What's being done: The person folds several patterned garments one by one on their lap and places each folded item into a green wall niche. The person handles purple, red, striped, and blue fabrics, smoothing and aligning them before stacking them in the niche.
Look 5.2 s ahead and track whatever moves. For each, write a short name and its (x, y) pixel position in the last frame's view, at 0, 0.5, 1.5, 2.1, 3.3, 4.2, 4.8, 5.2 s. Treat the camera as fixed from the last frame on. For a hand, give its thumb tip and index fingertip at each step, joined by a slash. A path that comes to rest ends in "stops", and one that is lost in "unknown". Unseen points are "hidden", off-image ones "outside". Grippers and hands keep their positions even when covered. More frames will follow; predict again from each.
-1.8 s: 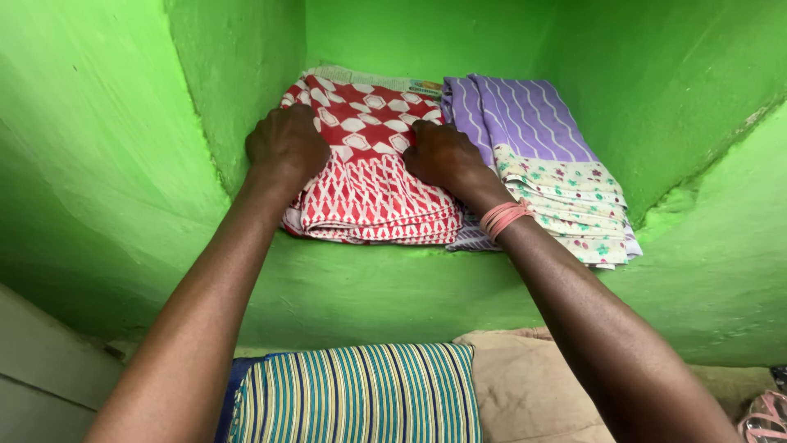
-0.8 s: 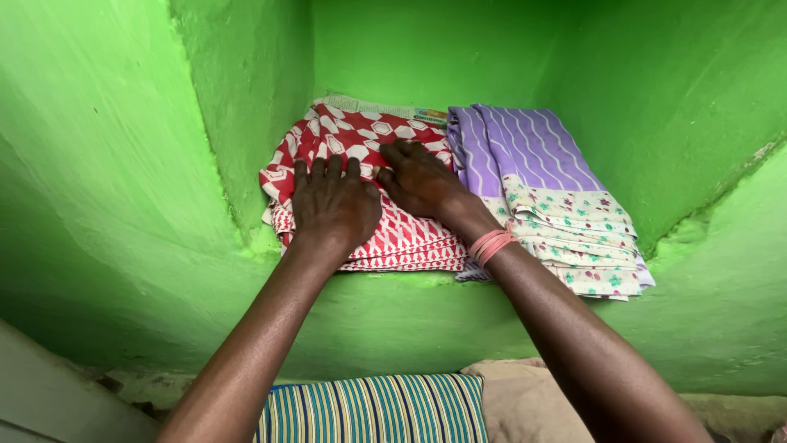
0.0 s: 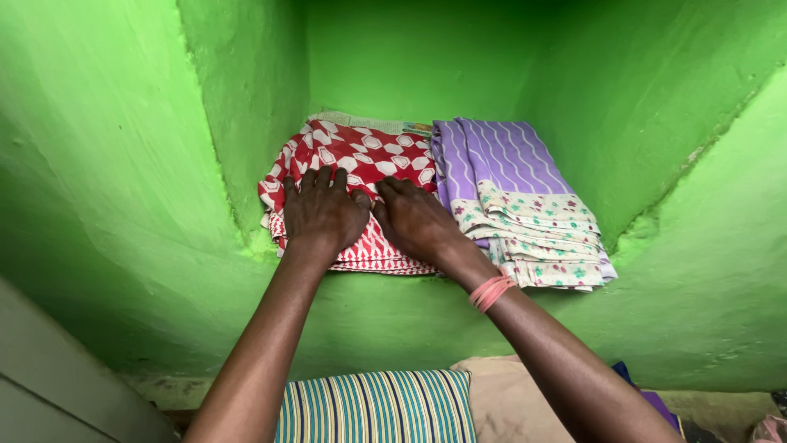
left hand: (357, 194)/(336, 169) (359, 206)/(342, 196) (355, 361)/(340, 316) outside outside outside outside outside
right hand: (375, 203)/(382, 183) (379, 226)/(384, 208) (382, 359)/(388, 307) outside/(393, 432) outside outside outside/(389, 420) (396, 438)/(395, 403)

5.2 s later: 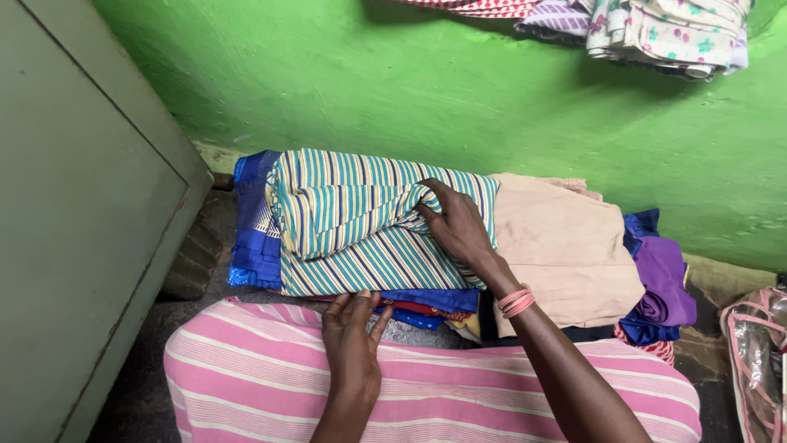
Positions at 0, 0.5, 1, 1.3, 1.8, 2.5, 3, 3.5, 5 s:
teal striped cloth with blue border: (384, 224) (383, 222) (383, 219) (377, 222) (355, 230) (392, 234) (412, 244) (408, 247) (367, 253)
left hand: (364, 296)/(354, 291) (371, 265)/(358, 261) (366, 246)/(375, 272) (348, 253)/(352, 260) (312, 213)/(314, 210) (322, 265)/(283, 241) (301, 178)/(301, 156) (310, 258)/(283, 230) (249, 253)/(252, 228)
right hand: (417, 207)/(422, 179) (418, 207)/(422, 180) (412, 217)/(415, 187) (405, 231)/(404, 199) (378, 232)/(396, 209) (464, 203)/(454, 203) (509, 213)/(502, 204) (497, 221)/(495, 219) (477, 168)/(474, 173)

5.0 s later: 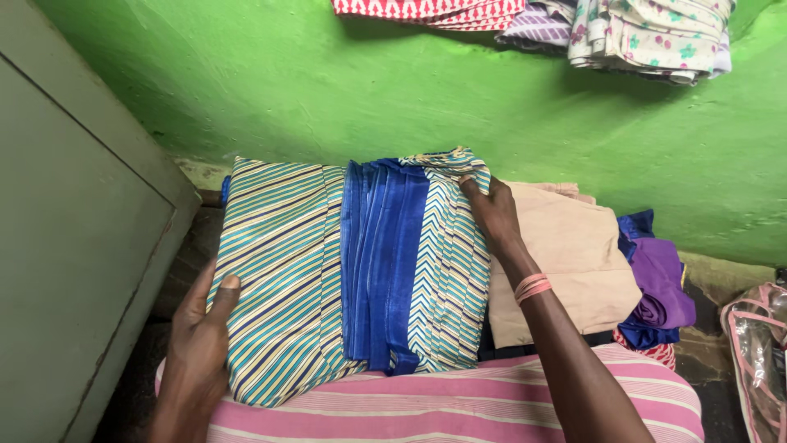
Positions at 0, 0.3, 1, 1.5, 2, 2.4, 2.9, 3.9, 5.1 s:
teal striped cloth with blue border: (357, 268) (367, 269) (422, 253) (425, 258) (428, 258) (427, 259) (431, 266) (427, 275) (488, 165)
left hand: (234, 278)/(237, 251) (273, 247)/(269, 218) (480, 285)/(486, 242) (510, 332)/(496, 267) (391, 293)/(376, 262) (387, 287)/(351, 260) (408, 266)/(383, 242) (375, 258)/(380, 236) (392, 147)/(364, 87)
right hand: (462, 177)/(461, 182) (465, 182)/(462, 199) (479, 190)/(464, 195) (484, 175)/(474, 187) (465, 208)/(473, 204) (457, 228)/(470, 232) (460, 233)/(477, 215) (484, 238)/(489, 208) (598, 141)/(601, 101)

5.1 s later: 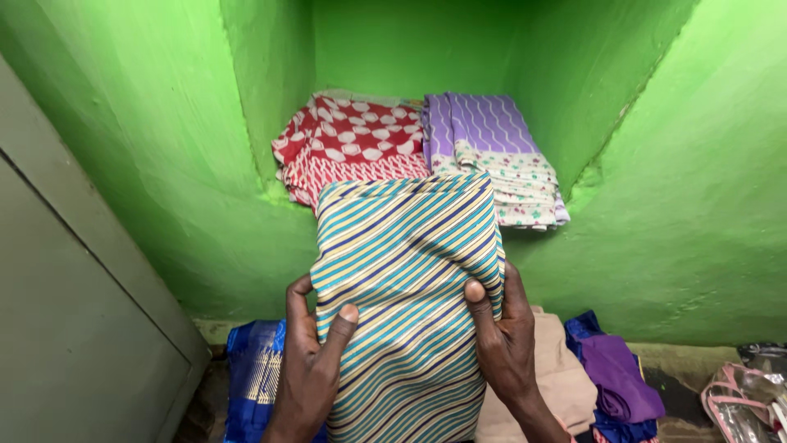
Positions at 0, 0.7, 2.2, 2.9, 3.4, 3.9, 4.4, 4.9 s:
teal striped cloth with blue border: (406, 310) (377, 148) (361, 151) (362, 155) (359, 142) stops
left hand: (349, 307)/(330, 271) (326, 100)/(300, 64) (316, 91)/(314, 69) (318, 113)/(320, 106) (346, 119)/(330, 100) (341, 119)/(329, 102) (341, 115)/(330, 100) (346, 134)/(336, 119)
right hand: (473, 282)/(474, 256) (444, 91)/(445, 70) (400, 86)/(414, 70) (392, 108)/(387, 87) (355, 122)/(367, 105) (343, 151)/(350, 123) (360, 192)/(358, 138) (354, 175)/(357, 127)

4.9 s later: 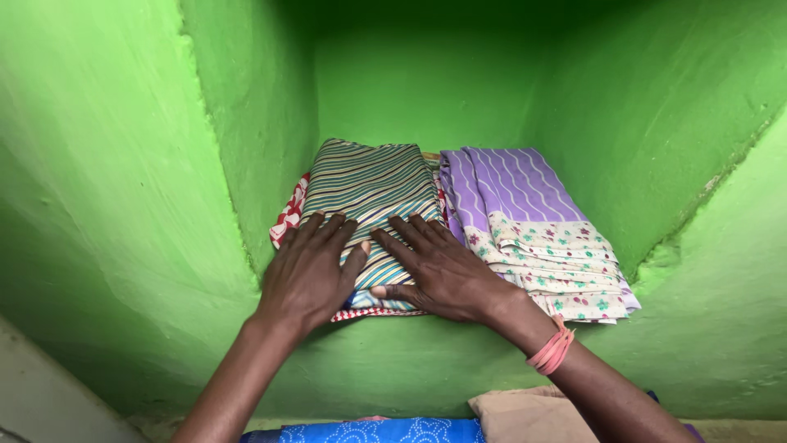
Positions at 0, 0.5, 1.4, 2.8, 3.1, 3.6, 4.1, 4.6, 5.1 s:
blue sari with gold border: (375, 432) (375, 432) (375, 432) (375, 432) (375, 432) (375, 432) (375, 432) (375, 432) outside
left hand: (365, 242)/(351, 217) (350, 250)/(339, 222) (341, 256)/(344, 224) (402, 339)/(376, 281) (406, 379)/(376, 319) outside/(362, 442) outside outside outside
right hand: (376, 293)/(378, 228) (364, 246)/(384, 208) (442, 212)/(460, 183) (456, 324)/(476, 269) (456, 354)/(478, 290) outside/(412, 428) outside outside outside

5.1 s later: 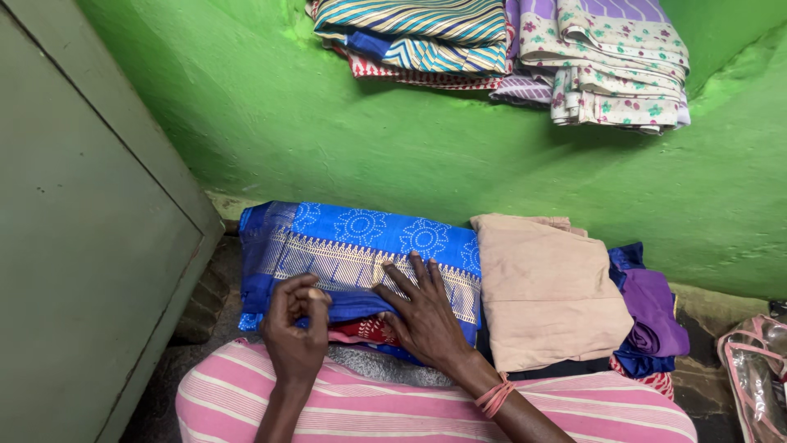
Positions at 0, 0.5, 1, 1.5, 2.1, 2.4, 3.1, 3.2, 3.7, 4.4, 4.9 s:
blue sari with gold border: (360, 268) (360, 264) (358, 264) (358, 265) (359, 268) (358, 269) (341, 230) (342, 225) (429, 256) (433, 283) (456, 294)
left hand: (319, 295)/(319, 284) (368, 331)/(363, 331) (346, 310)/(355, 308) (339, 310)/(345, 307) (343, 318)/(337, 301) (341, 310)/(336, 300) (326, 296)/(314, 282) (318, 290)/(310, 276) (324, 243)/(334, 240) (337, 285)/(327, 266) (359, 253)/(340, 222)
right hand: (382, 314)/(377, 287) (382, 304)/(379, 281) (382, 302)/(378, 283) (380, 317)/(379, 274) (397, 306)/(379, 269) (411, 287)/(390, 255) (410, 212)/(405, 198) (411, 209)/(404, 194) (504, 224)/(503, 225) (525, 265)/(518, 271) (552, 289)/(545, 290)

